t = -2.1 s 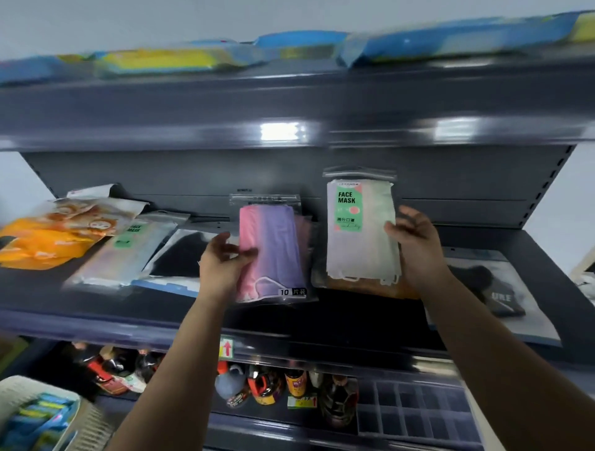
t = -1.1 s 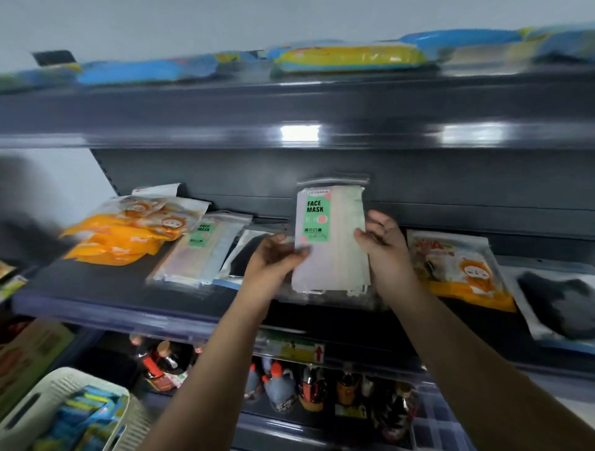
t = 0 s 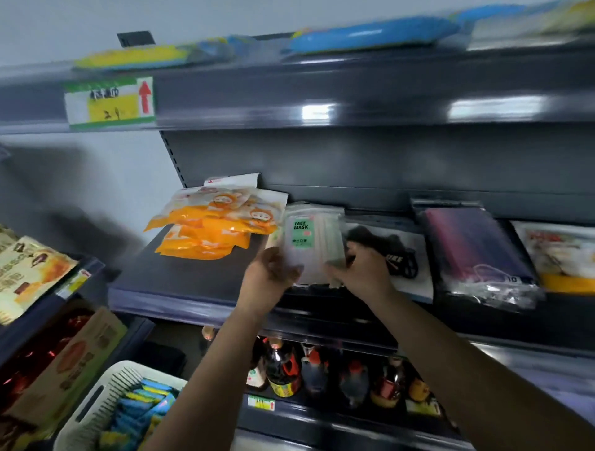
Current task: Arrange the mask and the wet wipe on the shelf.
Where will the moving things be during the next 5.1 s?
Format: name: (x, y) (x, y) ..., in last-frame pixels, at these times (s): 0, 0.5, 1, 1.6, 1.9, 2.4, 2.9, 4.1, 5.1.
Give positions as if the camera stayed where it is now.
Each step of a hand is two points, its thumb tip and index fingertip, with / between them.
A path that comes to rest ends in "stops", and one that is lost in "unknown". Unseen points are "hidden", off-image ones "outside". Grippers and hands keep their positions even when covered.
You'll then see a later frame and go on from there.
orange cartoon mask pack: (561, 256) (561, 256) (561, 256) (561, 256) (561, 256) (591, 261) (583, 275) (449, 377) (300, 310)
black UKE mask pack: outside outside outside outside outside outside outside (589, 316) (430, 258)
left hand: (303, 267)/(282, 252) (295, 259)/(283, 235) (455, 242)/(442, 210) outside outside outside outside/(562, 256) outside/(484, 438) (317, 338)/(270, 317)
right hand: (325, 265)/(335, 252) (329, 251)/(339, 238) (480, 283)/(493, 257) outside outside outside outside outside (481, 258)/(499, 228)

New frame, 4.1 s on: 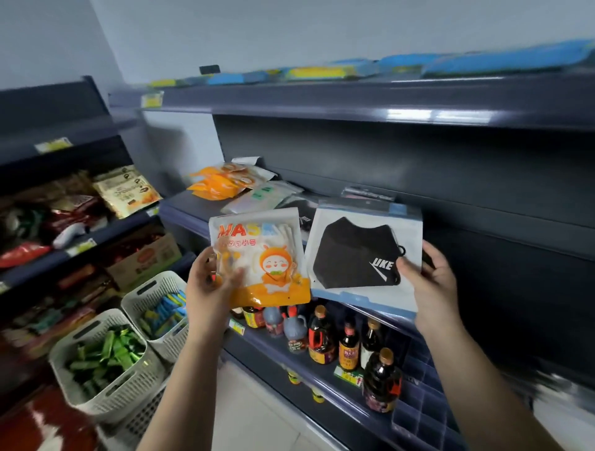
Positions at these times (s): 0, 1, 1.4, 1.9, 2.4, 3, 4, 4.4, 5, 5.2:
orange cartoon mask pack: (259, 258) (222, 223) (240, 203) (240, 191) (223, 167) (234, 173) (239, 167) stops
black UKE mask pack: (363, 256) (302, 211) (303, 213) (295, 220) stops
left hand: (240, 265)/(219, 246) (205, 219)/(192, 208) (222, 200)/(214, 190) (218, 185)/(209, 172) (195, 164)/(191, 151) (206, 160)/(207, 156) (297, 202)/(306, 192) (330, 226)/(334, 217) (348, 225)/(348, 219) (348, 226)/(347, 222)
right hand: (396, 262)/(414, 238) (319, 211)/(342, 198) (316, 201)/(338, 190) (243, 194)/(262, 181) (220, 174)/(235, 162) (225, 168)/(240, 165) (306, 213)/(322, 202) (344, 237)/(360, 231) (365, 224)/(369, 228) (358, 220)/(363, 227)

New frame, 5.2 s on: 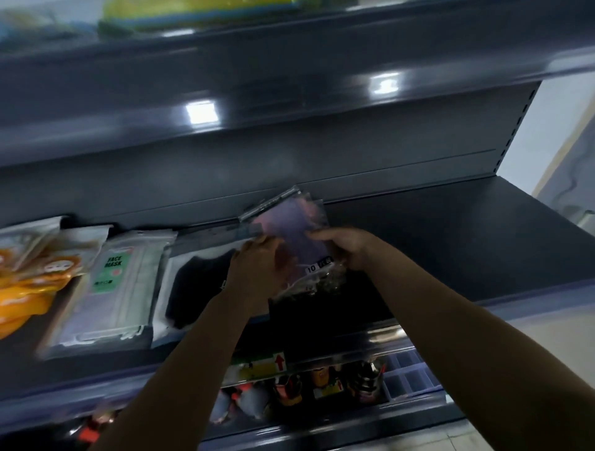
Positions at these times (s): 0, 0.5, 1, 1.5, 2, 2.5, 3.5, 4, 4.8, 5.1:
pink and purple mask pack: (296, 238) (345, 229) (402, 214) (439, 221) (441, 220) (439, 198) (441, 204) (448, 211) (457, 207) (457, 207)
left hand: (299, 257)/(282, 249) (354, 249)/(316, 236) (421, 234)/(400, 214) (470, 228)/(414, 176) (462, 206)/(407, 151) (480, 215)/(424, 172) (471, 212)/(439, 209) (465, 216)/(436, 203) (338, 252)/(294, 235) (240, 303)/(211, 278)
right hand: (299, 241)/(307, 246) (372, 237)/(372, 235) (451, 234)/(454, 192) (470, 245)/(515, 163) (476, 214)/(533, 127) (477, 225)/(505, 158) (474, 220)/(476, 200) (493, 249)/(482, 193) (377, 268)/(363, 219) (280, 312)/(282, 265)

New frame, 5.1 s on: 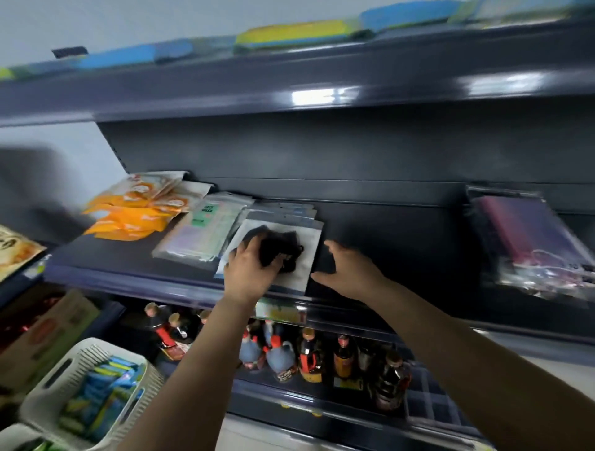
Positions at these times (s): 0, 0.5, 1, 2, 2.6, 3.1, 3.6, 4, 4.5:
black UKE mask pack: (277, 251) (268, 250) (268, 246) (317, 234) (317, 228) (322, 222) (357, 211) (379, 238) (389, 236)
left hand: (281, 257)/(267, 234) (256, 245)/(254, 224) (253, 243)/(250, 221) (289, 233)/(278, 205) (297, 223)/(275, 187) (300, 233)/(282, 195) (333, 235)/(319, 194) (362, 241)/(348, 228) (368, 237)/(353, 229)
right hand: (309, 273)/(324, 240) (289, 246)/(310, 230) (281, 239)/(297, 232) (348, 244)/(345, 219) (333, 238)/(360, 200) (335, 245)/(364, 201) (371, 242)/(398, 211) (393, 244)/(424, 218) (375, 265)/(379, 227)

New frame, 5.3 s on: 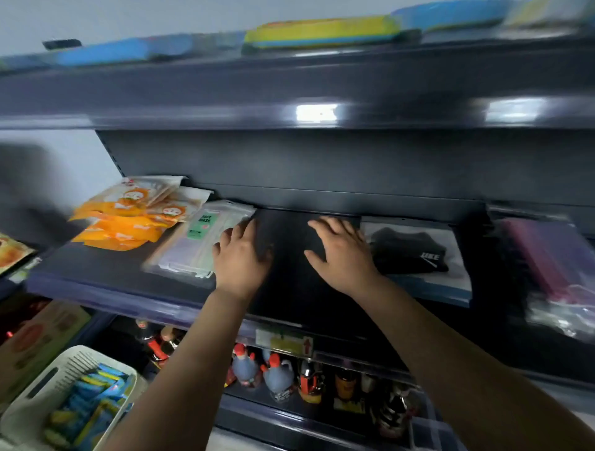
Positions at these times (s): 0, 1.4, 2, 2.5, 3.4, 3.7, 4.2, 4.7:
pastel mask pack with green label: (197, 240) (214, 242) (244, 241) (249, 205) (242, 220) (254, 215) (263, 201) (242, 209)
left hand: (270, 243)/(252, 216) (189, 258)/(185, 245) (221, 249)/(212, 236) (221, 234)/(200, 194) (218, 228)/(200, 183) (223, 257)/(215, 216) (226, 232)/(217, 197) (217, 195)/(203, 159)
right hand: (305, 247)/(308, 215) (201, 243)/(238, 241) (241, 257)/(268, 229) (249, 241)/(275, 205) (229, 235)/(276, 185) (240, 262)/(277, 223) (253, 245)/(278, 212) (232, 206)/(263, 160)

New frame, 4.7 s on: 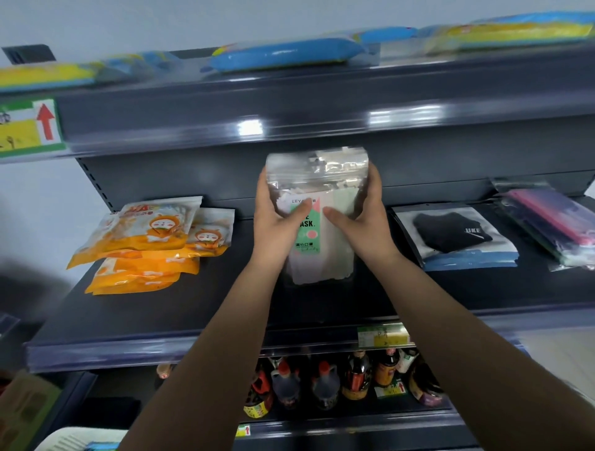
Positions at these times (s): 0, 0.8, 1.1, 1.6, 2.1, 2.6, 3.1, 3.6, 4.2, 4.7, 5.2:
pastel mask pack with green label: (317, 216) (321, 236) (320, 251) (322, 242) (323, 240) (329, 243) stops
orange cartoon mask pack: (145, 227) (145, 227) (145, 227) (145, 227) (145, 227) (145, 227) (145, 227) (135, 234) (159, 230) stops
left hand: (310, 203)/(277, 169) (310, 257)/(301, 244) (310, 257)/(292, 238) (323, 266)/(307, 238) (309, 259)/(298, 231) (235, 270)/(213, 252) (140, 265)/(128, 237) (112, 244)/(106, 223) (106, 225)/(96, 223) (114, 222)/(104, 214) (108, 223)/(106, 226)
right hand: (326, 212)/(357, 162) (333, 258)/(347, 240) (331, 260)/(349, 221) (318, 290)/(318, 242) (317, 278)/(322, 238) (266, 270)/(254, 230) (181, 264)/(189, 227) (142, 246)/(167, 212) (176, 213)/(215, 215) (166, 215)/(186, 221) (178, 215)/(202, 225)

